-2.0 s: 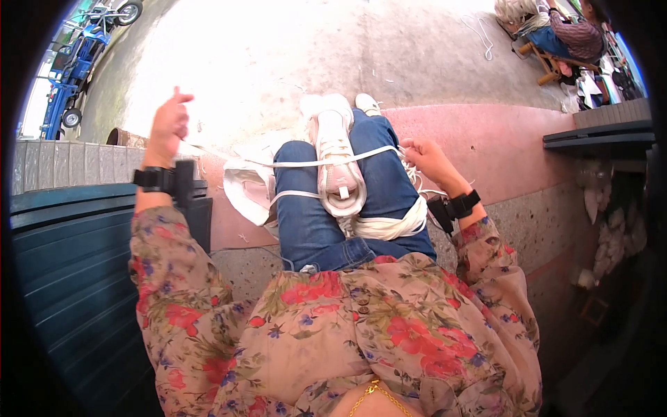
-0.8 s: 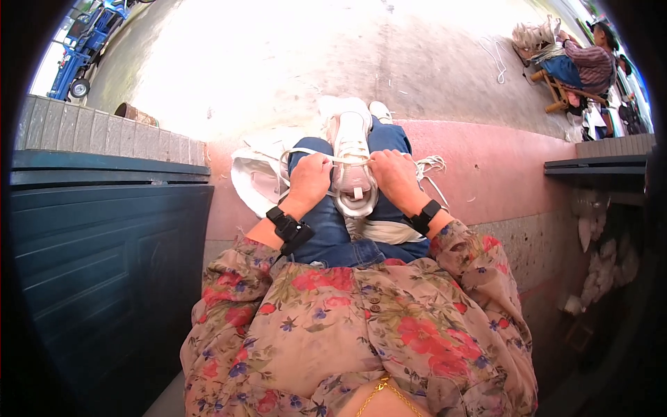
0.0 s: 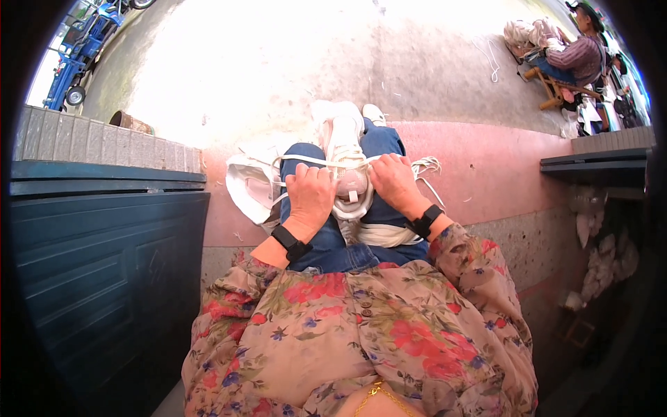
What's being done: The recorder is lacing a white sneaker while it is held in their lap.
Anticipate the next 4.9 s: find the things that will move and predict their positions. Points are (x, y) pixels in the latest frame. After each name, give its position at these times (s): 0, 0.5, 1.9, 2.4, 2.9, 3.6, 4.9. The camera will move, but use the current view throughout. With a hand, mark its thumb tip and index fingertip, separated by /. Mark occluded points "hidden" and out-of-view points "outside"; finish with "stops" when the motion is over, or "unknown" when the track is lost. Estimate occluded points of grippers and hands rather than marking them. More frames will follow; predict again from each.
white shoelace: (347, 164) (364, 164) (353, 163) (344, 159) (346, 159) (347, 159) (345, 168)
left hand: (334, 183)/(327, 177) (365, 148)/(360, 141) (321, 159)/(325, 148) (324, 163)/(326, 152) (330, 166)/(325, 150) (332, 153)/(332, 146) (324, 176)/(326, 179)
right hand: (370, 173)/(376, 171) (366, 176)/(374, 171) (423, 105)/(413, 117) (340, 178)/(333, 181) (337, 176)/(338, 176) (473, 105)/(457, 100) (378, 176)/(379, 179)

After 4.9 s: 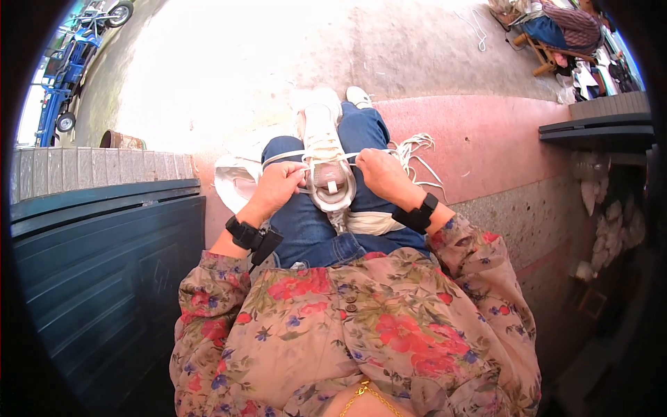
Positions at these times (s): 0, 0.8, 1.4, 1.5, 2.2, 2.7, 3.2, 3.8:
left hand: (305, 169)/(308, 171) (302, 171)/(299, 171) (314, 178)/(309, 173) (310, 177)/(307, 171) (323, 153)/(323, 151) (236, 165)/(231, 161) (238, 202)/(237, 204) (233, 200)/(235, 205)
right hand: (361, 162)/(364, 165) (353, 160)/(354, 158) (350, 166)/(351, 160) (358, 163)/(356, 157) (344, 150)/(345, 149) (367, 120)/(365, 114) (356, 152)/(347, 141) (360, 145)/(359, 133)

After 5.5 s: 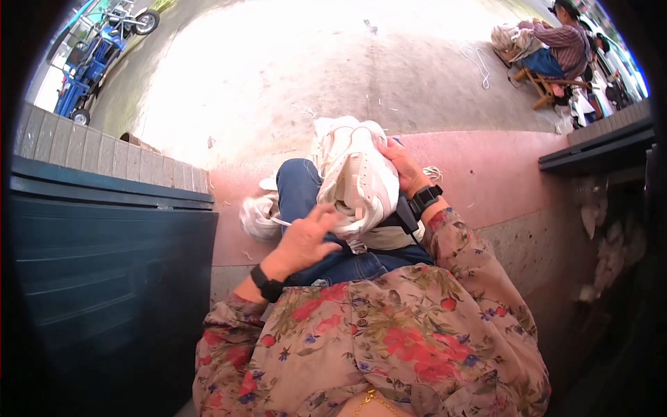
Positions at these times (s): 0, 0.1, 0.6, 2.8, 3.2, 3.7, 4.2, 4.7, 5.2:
white sneaker: (360, 182) (369, 179) (355, 183) (364, 178) (366, 168) (366, 168) (354, 178) stops
white shoelace: hidden hidden hidden (392, 230) (399, 174) (401, 185) (357, 166) (350, 167) (347, 167)
left hand: (336, 246)/(343, 217) (348, 238)/(357, 218) (337, 240)/(341, 217) (369, 221)/(377, 207) (378, 189)/(378, 198) (360, 199)/(358, 205) (347, 170)/(342, 166) stops
right hand: (376, 142)/(367, 135) (387, 140)/(379, 133) (380, 188)/(360, 204) (410, 229)/(410, 228) (425, 171)/(426, 173) (354, 187)/(350, 191) (363, 161)/(363, 167) (358, 163)/(358, 167) (356, 166)/(356, 171)

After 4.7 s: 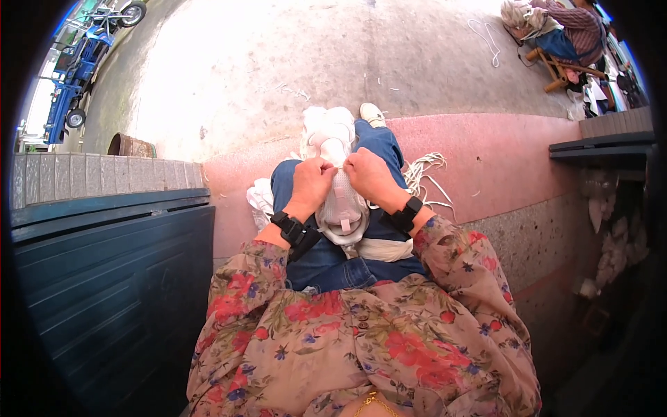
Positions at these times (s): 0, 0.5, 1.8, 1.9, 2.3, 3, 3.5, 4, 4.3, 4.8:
white shoelace: (340, 169) (337, 169) (338, 169) (334, 174) (336, 171) (352, 162) (347, 166) (336, 168) (348, 166) (339, 167)
left hand: (335, 170)/(329, 168) (335, 171)/(328, 168) (82, 216)/(83, 213) (74, 227)/(76, 224) (186, 160)/(183, 155) (344, 168)/(347, 170) (343, 162)/(344, 162) (319, 162)/(322, 157) (344, 175)/(335, 176) (340, 193)/(334, 190)
right hand: (347, 166)/(349, 168) (346, 168)/(346, 173) (527, 160)/(521, 159) (577, 164)/(576, 162) (485, 145)/(475, 136) (361, 172)/(364, 175) (358, 166)/(358, 166) (350, 176)/(356, 172) (354, 175)/(356, 172) (348, 191)/(350, 185)

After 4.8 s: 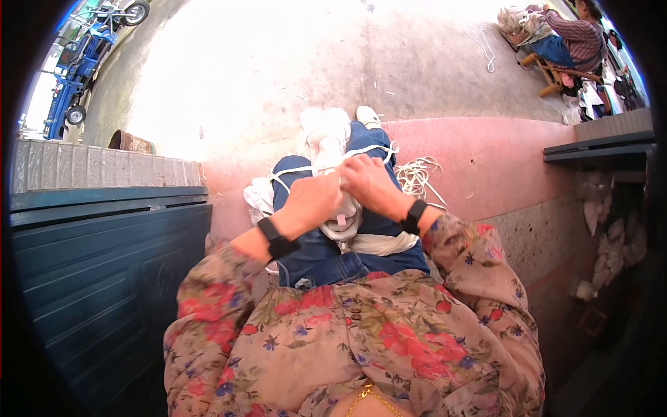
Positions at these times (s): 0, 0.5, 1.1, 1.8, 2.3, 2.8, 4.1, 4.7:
white shoelace: (333, 164) (330, 168) (348, 178) (320, 157) (328, 155) (323, 165) (338, 163) (322, 163)
left hand: (334, 188)/(328, 186) (284, 172)/(291, 171) (334, 151)/(330, 153) (312, 169)/(309, 169) (320, 169)/(318, 170) (317, 183)/(316, 176) (339, 173)/(339, 170) (322, 170)/(327, 176)
right hand: (342, 186)/(344, 181) (560, 165)/(560, 162) (364, 221)/(376, 225) (326, 161)/(335, 157) (331, 146)/(336, 153) (325, 176)/(330, 179) (352, 165)/(340, 169) (325, 167)/(313, 165)

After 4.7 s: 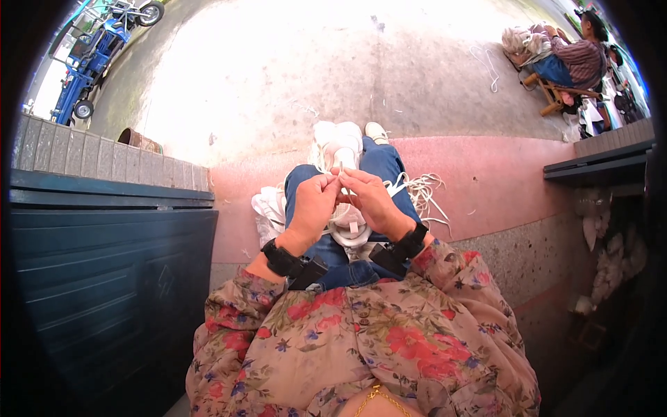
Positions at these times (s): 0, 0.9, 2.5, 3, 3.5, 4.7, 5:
white shoelace: (341, 171) (353, 169) (357, 167) (360, 170) (357, 172) (340, 183) (343, 178)
left hand: (340, 178)/(344, 184) (341, 170)/(341, 169) (337, 173)/(336, 164) (332, 187)/(331, 170) (215, 109)/(212, 123) (321, 199)/(322, 200) (313, 166)/(310, 167)

